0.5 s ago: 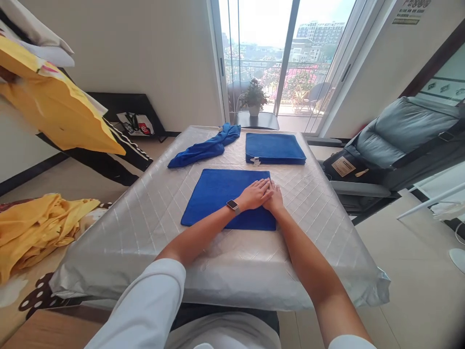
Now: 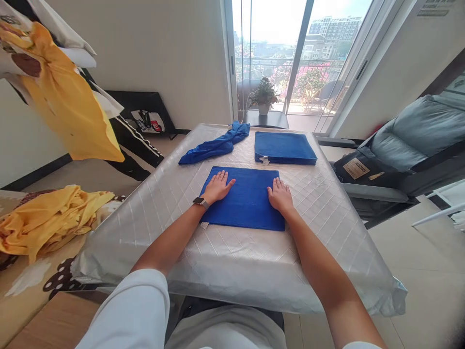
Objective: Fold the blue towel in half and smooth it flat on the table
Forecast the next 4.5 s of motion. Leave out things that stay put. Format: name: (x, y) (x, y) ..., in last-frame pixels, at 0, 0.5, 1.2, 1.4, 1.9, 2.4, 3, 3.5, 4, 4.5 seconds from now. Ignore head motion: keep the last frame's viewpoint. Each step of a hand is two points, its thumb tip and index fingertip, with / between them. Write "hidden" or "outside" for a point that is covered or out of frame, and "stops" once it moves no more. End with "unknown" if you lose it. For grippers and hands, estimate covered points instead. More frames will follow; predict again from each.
left hand: (235, 181)/(227, 173) (223, 181)/(215, 173) (221, 181)/(212, 173) (225, 181)/(218, 172) (276, 195)/(275, 186) (222, 195)/(213, 184) (220, 195)/(209, 185) (224, 196)/(215, 183) (278, 206)/(274, 193) (215, 208)/(208, 194)
right hand: (269, 187)/(274, 180) (270, 188)/(275, 180) (266, 194)/(275, 186) (266, 194)/(274, 185) (270, 198)/(273, 185) (266, 194)/(275, 186) (269, 196)/(277, 186) (269, 205)/(276, 194) stops

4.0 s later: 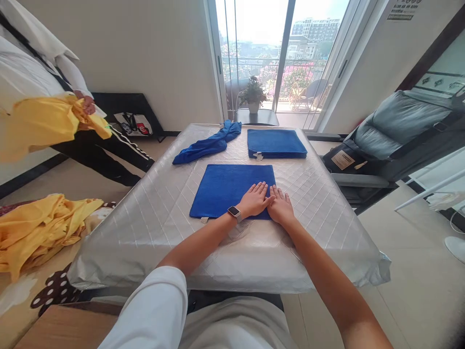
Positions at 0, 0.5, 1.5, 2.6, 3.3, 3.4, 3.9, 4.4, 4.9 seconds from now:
left hand: (274, 196)/(269, 185) (213, 204)/(205, 191) (225, 199)/(216, 186) (218, 212)/(209, 196) (216, 212)/(207, 197) (215, 211)/(206, 197) (210, 208)/(197, 198) (215, 208)/(202, 196) (273, 189)/(267, 179)
right hand: (268, 198)/(271, 187) (266, 197)/(271, 187) (268, 213)/(272, 200) (268, 213)/(272, 200) (268, 212)/(272, 199) (268, 207)/(272, 195) (265, 192)/(271, 183) stops

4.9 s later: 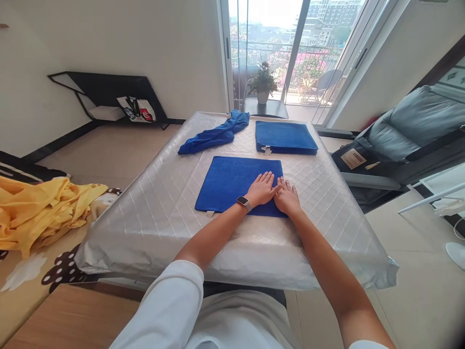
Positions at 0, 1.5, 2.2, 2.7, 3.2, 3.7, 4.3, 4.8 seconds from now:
left hand: (281, 187)/(275, 176) (220, 170)/(213, 165) (238, 177)/(239, 168) (282, 172)/(279, 164) (224, 163)/(217, 158) stops
right hand: (275, 190)/(278, 179) (270, 168)/(276, 161) stops

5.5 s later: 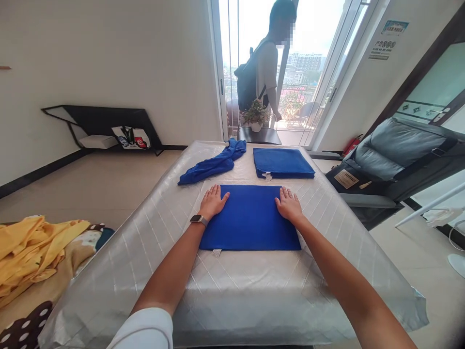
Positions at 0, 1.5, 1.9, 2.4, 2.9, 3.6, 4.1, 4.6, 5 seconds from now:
left hand: (228, 193)/(219, 186) (244, 195)/(237, 188) (227, 194)/(217, 188) unknown

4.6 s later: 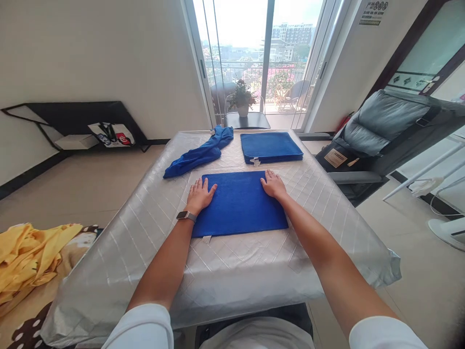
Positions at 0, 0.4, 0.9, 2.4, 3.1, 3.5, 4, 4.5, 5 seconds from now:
left hand: (215, 185)/(206, 178) (211, 179)/(205, 179) (274, 177)/(275, 173) (219, 178)/(210, 173) (219, 178)/(210, 173) (226, 178)/(221, 168) (264, 189)/(259, 181) (220, 199)/(213, 189) (216, 197)/(206, 189)
right hand: (261, 178)/(265, 170) (261, 178)/(265, 170) (264, 182)/(265, 172) (263, 178)/(266, 170) (265, 188)/(268, 180) stops

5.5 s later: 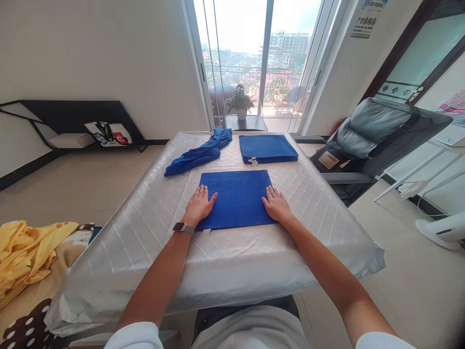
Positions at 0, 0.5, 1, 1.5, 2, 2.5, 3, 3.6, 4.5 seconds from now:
left hand: (216, 194)/(206, 187) (254, 202)/(250, 191) (247, 199)/(242, 189) (211, 216)/(203, 202) (211, 217)/(203, 203) (239, 213)/(231, 199) (252, 212)/(249, 198) (214, 217)/(203, 204) (212, 218)/(203, 204)
right hand: (263, 198)/(266, 188) (262, 199)/(266, 188) (263, 199)/(266, 189) (264, 198)/(268, 188) (267, 210)/(270, 198) (267, 211)/(270, 198) (267, 210)/(270, 199) (268, 211)/(271, 198) (264, 198)/(267, 189)

